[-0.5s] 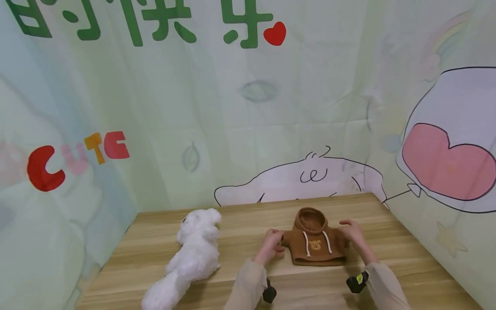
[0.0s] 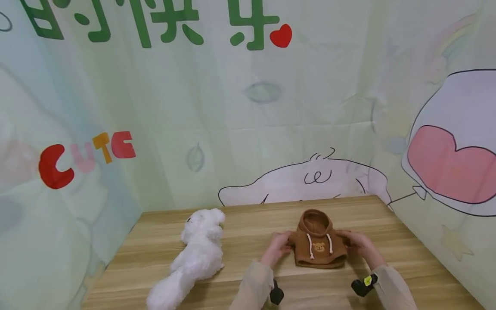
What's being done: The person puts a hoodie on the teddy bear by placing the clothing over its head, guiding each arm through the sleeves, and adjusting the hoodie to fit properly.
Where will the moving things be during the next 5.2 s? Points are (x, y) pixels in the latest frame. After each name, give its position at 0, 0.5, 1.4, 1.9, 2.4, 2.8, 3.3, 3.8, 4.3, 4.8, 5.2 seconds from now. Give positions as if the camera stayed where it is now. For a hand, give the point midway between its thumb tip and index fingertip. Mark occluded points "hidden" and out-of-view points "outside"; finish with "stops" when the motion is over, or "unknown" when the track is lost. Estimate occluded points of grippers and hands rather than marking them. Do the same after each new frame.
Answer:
white teddy bear: (198, 256) (198, 256) (198, 256) (198, 256) (198, 256) (198, 256) (192, 260) (224, 260) (285, 265) (287, 266) (282, 266)
small brown hoodie: (318, 243) (310, 242) (297, 228) (252, 208) (176, 210) (180, 232) (189, 236) (223, 233) (277, 235) (276, 234) (274, 224)
left hand: (283, 234) (278, 235) (256, 217) (204, 205) unknown
right hand: (326, 233) (315, 230) (309, 212) (270, 188) (196, 186) (191, 206) (204, 215) (239, 217) (286, 228) (282, 232) (277, 220)

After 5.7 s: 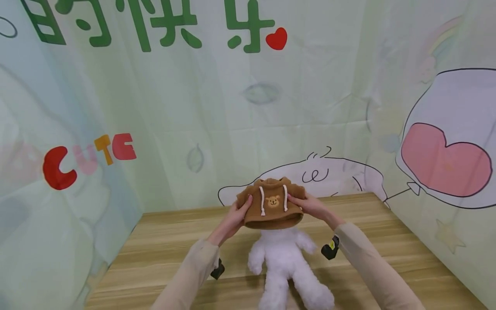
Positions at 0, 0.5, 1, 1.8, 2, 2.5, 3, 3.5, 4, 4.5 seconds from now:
small brown hoodie: (272, 204) (274, 201) (270, 201) (266, 194) (268, 195) (270, 192) (266, 191) (276, 194) (290, 199) (291, 198)
left hand: (245, 193) (250, 197) (250, 199) (234, 191) (237, 195) (246, 197) (242, 198) (247, 213) stops
right hand: (276, 194) (278, 199) (274, 204) (270, 193) (271, 194) (272, 194) (272, 193) (273, 200) (275, 205) (275, 207)

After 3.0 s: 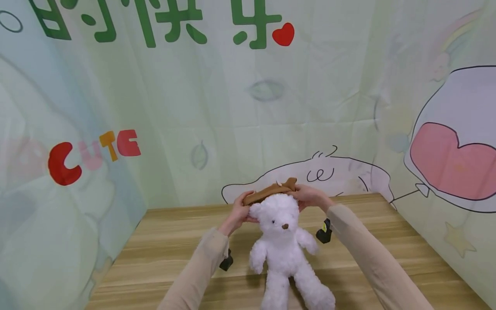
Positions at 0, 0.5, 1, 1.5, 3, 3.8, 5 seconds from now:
small brown hoodie: (270, 190) (280, 193) (294, 199) (296, 198) (256, 203) (273, 201) (275, 210)
left hand: (246, 197) (250, 212) (248, 214) (248, 212) (253, 207) (252, 217) (254, 225)
right hand: (276, 192) (277, 200) (279, 204) (279, 206) (278, 204) (278, 213) (278, 222)

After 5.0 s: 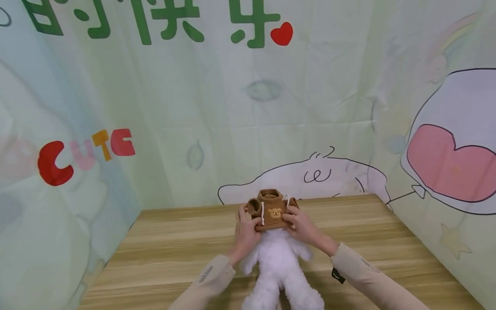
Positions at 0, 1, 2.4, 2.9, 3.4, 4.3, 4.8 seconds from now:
white teddy bear: (277, 260) (279, 269) (281, 271) (282, 272) (288, 273) (281, 271) (294, 256)
small brown hoodie: (272, 211) (279, 231) (279, 238) (281, 242) (289, 243) (281, 240) (278, 220)
left hand: (251, 226) (259, 235) (264, 242) (268, 245) (271, 249) (260, 247) (267, 226)
right hand: (276, 223) (278, 238) (276, 241) (278, 243) (282, 246) (280, 231) (280, 217)

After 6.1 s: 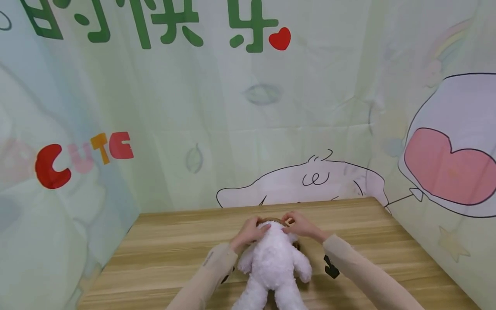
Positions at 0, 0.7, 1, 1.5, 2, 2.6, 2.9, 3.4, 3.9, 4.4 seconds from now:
white teddy bear: (273, 258) (269, 265) stops
small brown hoodie: (271, 220) (272, 229) (275, 228) (274, 230) (273, 231) (272, 232) (273, 238) stops
left hand: (258, 225) (254, 231) (257, 228) (256, 231) (255, 230) (255, 232) (256, 236) (251, 239) stops
right hand: (272, 226) (268, 231) (266, 224) (268, 231) (267, 229) (264, 229) (266, 233) (275, 241) (275, 242) (276, 245)

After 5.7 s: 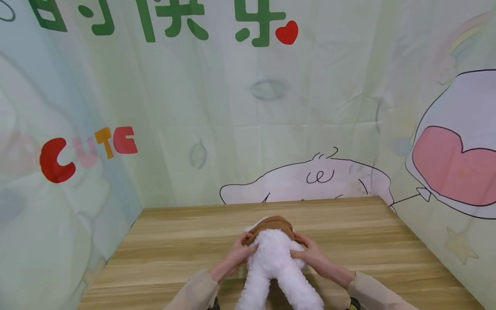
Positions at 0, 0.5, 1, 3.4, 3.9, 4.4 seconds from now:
right hand: (280, 240) (276, 241) (270, 247) (279, 240) (280, 243) (278, 244)

